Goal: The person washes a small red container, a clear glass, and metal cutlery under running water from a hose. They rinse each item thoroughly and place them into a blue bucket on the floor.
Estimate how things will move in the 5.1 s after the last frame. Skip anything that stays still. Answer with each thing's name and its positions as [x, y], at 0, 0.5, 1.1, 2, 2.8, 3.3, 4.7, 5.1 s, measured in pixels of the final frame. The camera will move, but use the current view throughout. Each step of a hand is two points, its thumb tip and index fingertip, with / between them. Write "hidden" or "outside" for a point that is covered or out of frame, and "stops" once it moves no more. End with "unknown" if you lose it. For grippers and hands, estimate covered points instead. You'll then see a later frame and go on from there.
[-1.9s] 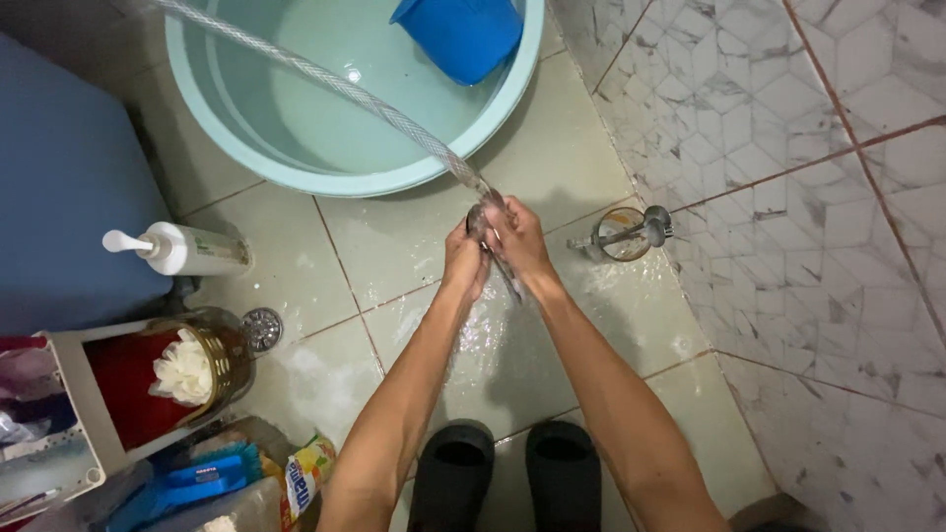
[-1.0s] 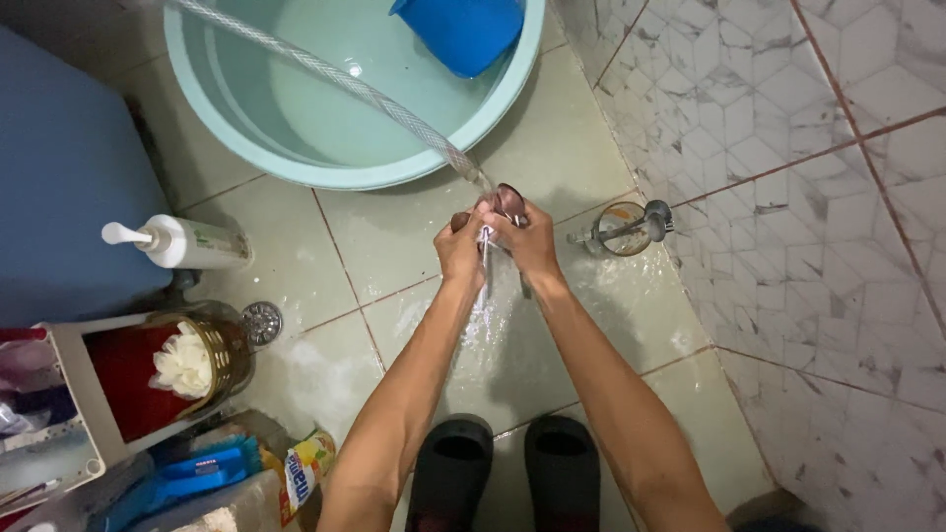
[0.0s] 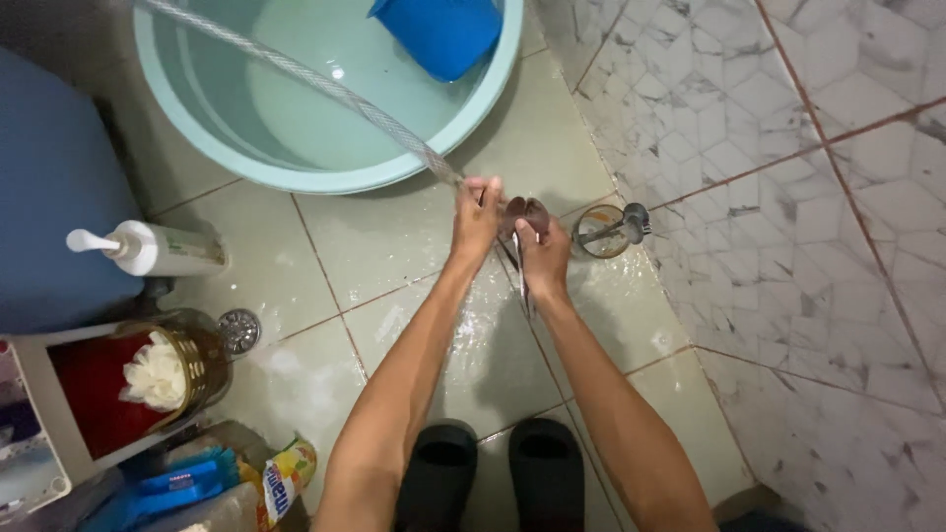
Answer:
bunch of metal spoons: [520, 248] [517, 251] [516, 256] [475, 236] [497, 188] [463, 247] [468, 217] [485, 234]
left hand: [499, 175]/[491, 181] [487, 198]/[494, 198] [480, 185]/[491, 191] [469, 207]/[472, 219] [491, 208]/[493, 217] [469, 206]/[474, 225] [464, 207]/[471, 221] [484, 203]/[489, 221]
right hand: [521, 219]/[525, 218] [515, 234]/[518, 232] [515, 240]/[519, 237] [475, 215]/[477, 214] [512, 165]/[502, 192] [477, 217]/[475, 251] [487, 165]/[474, 168] [497, 216]/[484, 230]

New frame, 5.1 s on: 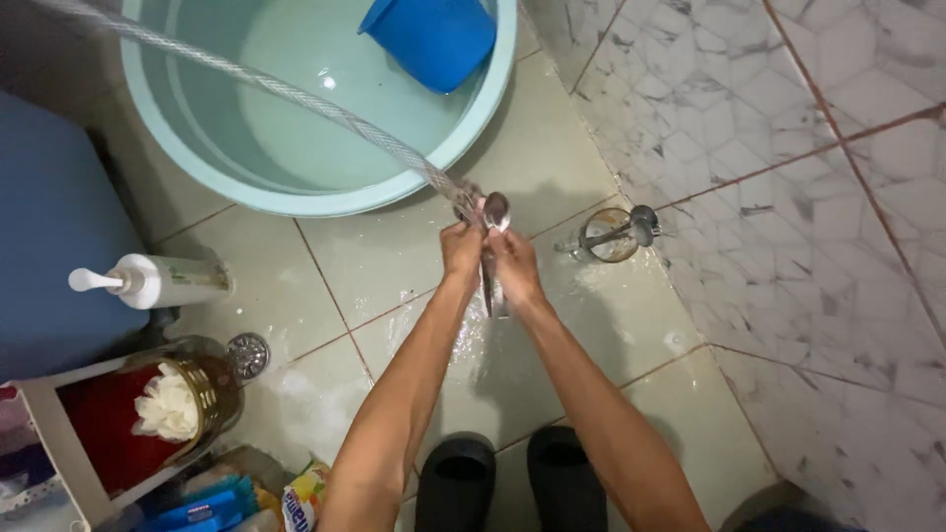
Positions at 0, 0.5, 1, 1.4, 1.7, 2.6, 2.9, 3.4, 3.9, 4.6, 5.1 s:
bunch of metal spoons: [489, 248] [481, 232] [484, 224] [596, 244] [708, 307] outside outside outside hidden hidden hidden
bunch of cutlery with fork and spoons: [627, 229] [627, 229] [627, 229] [627, 229] [627, 229] [627, 229] [627, 229] [627, 229] [629, 226] [486, 265] [459, 258]
left hand: [486, 214]/[492, 233] [484, 203]/[498, 218] [501, 199]/[504, 223] [630, 214]/[617, 235] [701, 279]/[718, 258] outside outside [717, 366]/[718, 358] [545, 251]/[551, 253] [492, 242]/[503, 248] [467, 238]/[466, 236]
right hand: [500, 227]/[487, 242] [480, 236]/[477, 248] [495, 229]/[481, 214] [552, 288]/[555, 283] [671, 321]/[668, 322] outside outside [769, 444]/[768, 437] [648, 221]/[644, 206] [485, 219]/[494, 193] [484, 217]/[481, 212]

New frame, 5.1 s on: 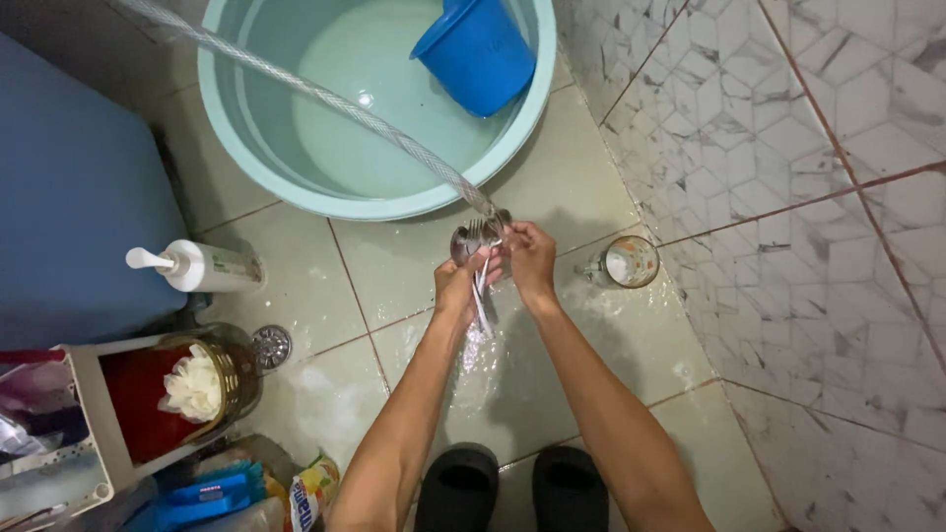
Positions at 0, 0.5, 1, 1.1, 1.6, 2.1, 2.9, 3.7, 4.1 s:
bunch of cutlery with fork and spoons: [479, 269] [479, 281] [480, 279] [480, 279] [487, 273] stops
left hand: [488, 249]/[487, 248] [481, 257]/[482, 261] [482, 252]/[482, 256] [480, 252]/[481, 262] [497, 243]/[493, 257] [496, 252]/[487, 277] [497, 256]/[493, 257] stops
right hand: [507, 231]/[504, 226] [495, 241]/[494, 254] [499, 240]/[496, 271] [500, 245]/[496, 263] [508, 254]/[501, 280] [506, 245]/[502, 266] [501, 241]/[498, 258] [502, 244]/[508, 257] [512, 245]/[502, 269]

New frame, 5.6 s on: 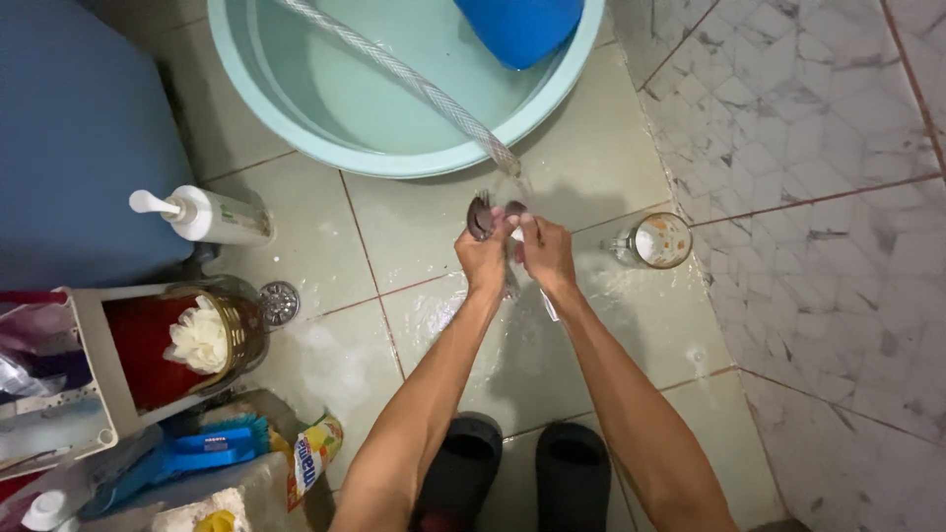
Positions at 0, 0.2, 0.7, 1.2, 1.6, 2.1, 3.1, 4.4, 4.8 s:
bunch of cutlery with fork and spoons: [504, 248] [513, 251] [524, 251] [525, 251] [514, 236] [509, 229] [509, 264] [514, 271] [514, 258]
left hand: [524, 216]/[511, 218] [520, 219]/[515, 240] [535, 209]/[527, 230] [522, 219]/[517, 230] [519, 203]/[517, 217] [495, 217]/[502, 226] [518, 233]/[519, 239] [520, 243]/[527, 256] [527, 232]/[524, 241]
right hand: [527, 219]/[520, 245] [532, 218]/[524, 244] [535, 235]/[531, 264] [525, 230]/[522, 256] [527, 240]/[517, 252] [538, 183]/[518, 193] [522, 206]/[519, 210] [518, 214]/[514, 207] [510, 208]/[512, 212]

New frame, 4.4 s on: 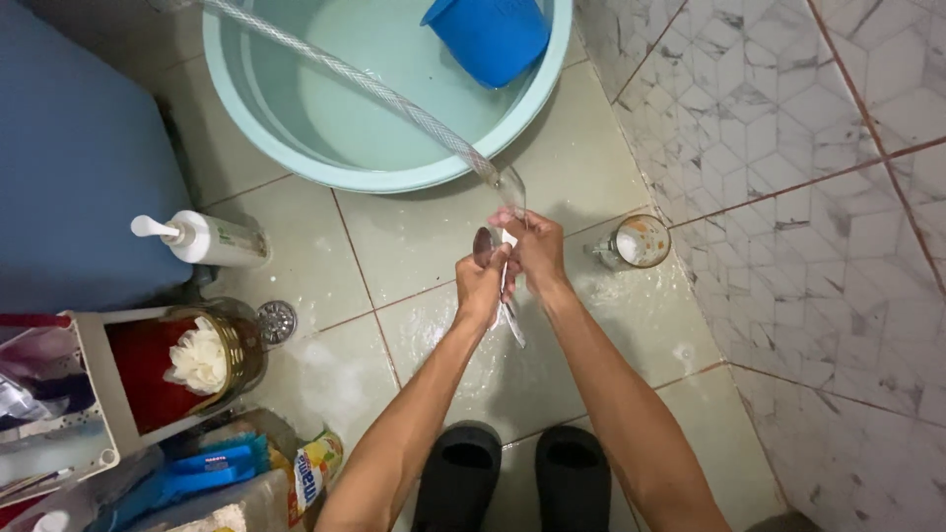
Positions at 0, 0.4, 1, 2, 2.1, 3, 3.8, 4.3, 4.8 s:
bunch of cutlery with fork and spoons: [503, 273] [502, 261] [506, 245] [560, 214] [563, 218] [559, 225] [549, 230] [524, 237] [553, 214]
left hand: [508, 247]/[515, 259] [513, 236]/[511, 244] [522, 209]/[511, 217] [523, 181]/[525, 169] [531, 181]/[530, 199] [521, 173]/[535, 165] [520, 189]/[530, 183] [508, 193]/[518, 220] [543, 215]/[557, 210]
right hand: [502, 218]/[498, 211] [494, 213]/[496, 216] [510, 196]/[508, 197] [587, 200]/[593, 206] [583, 208]/[589, 214] [572, 222]/[578, 224] [556, 224]/[562, 226] [532, 221]/[531, 222] [549, 215]/[549, 221]

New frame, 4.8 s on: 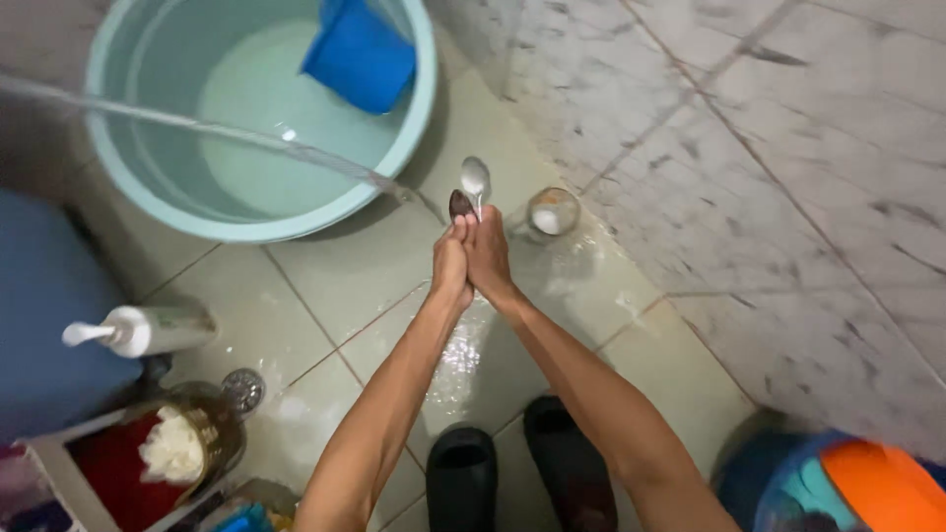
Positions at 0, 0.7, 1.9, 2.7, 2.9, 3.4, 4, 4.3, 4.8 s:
bunch of cutlery with fork and spoons: [470, 214] [791, 424] outside hidden hidden hidden hidden hidden hidden
clear glass mug: [550, 214] [550, 214] [550, 214] [519, 214] [427, 246] [427, 244] [441, 246] [429, 229] [440, 238]
left hand: [462, 217]/[474, 209] [776, 426]/[762, 398] [720, 397]/[717, 379] [444, 268]/[452, 262] [390, 263]/[397, 255] [370, 272]/[366, 260] [372, 271]/[368, 258] [412, 246]/[398, 234] [395, 226]/[404, 232]
right hand: [466, 216]/[469, 222] [793, 450]/[804, 437] [827, 507]/[832, 504] [505, 246]/[530, 193] [427, 281]/[434, 219] [422, 274]/[436, 218] [444, 211]/[447, 241] [400, 249]/[448, 217] [423, 284]/[441, 260]

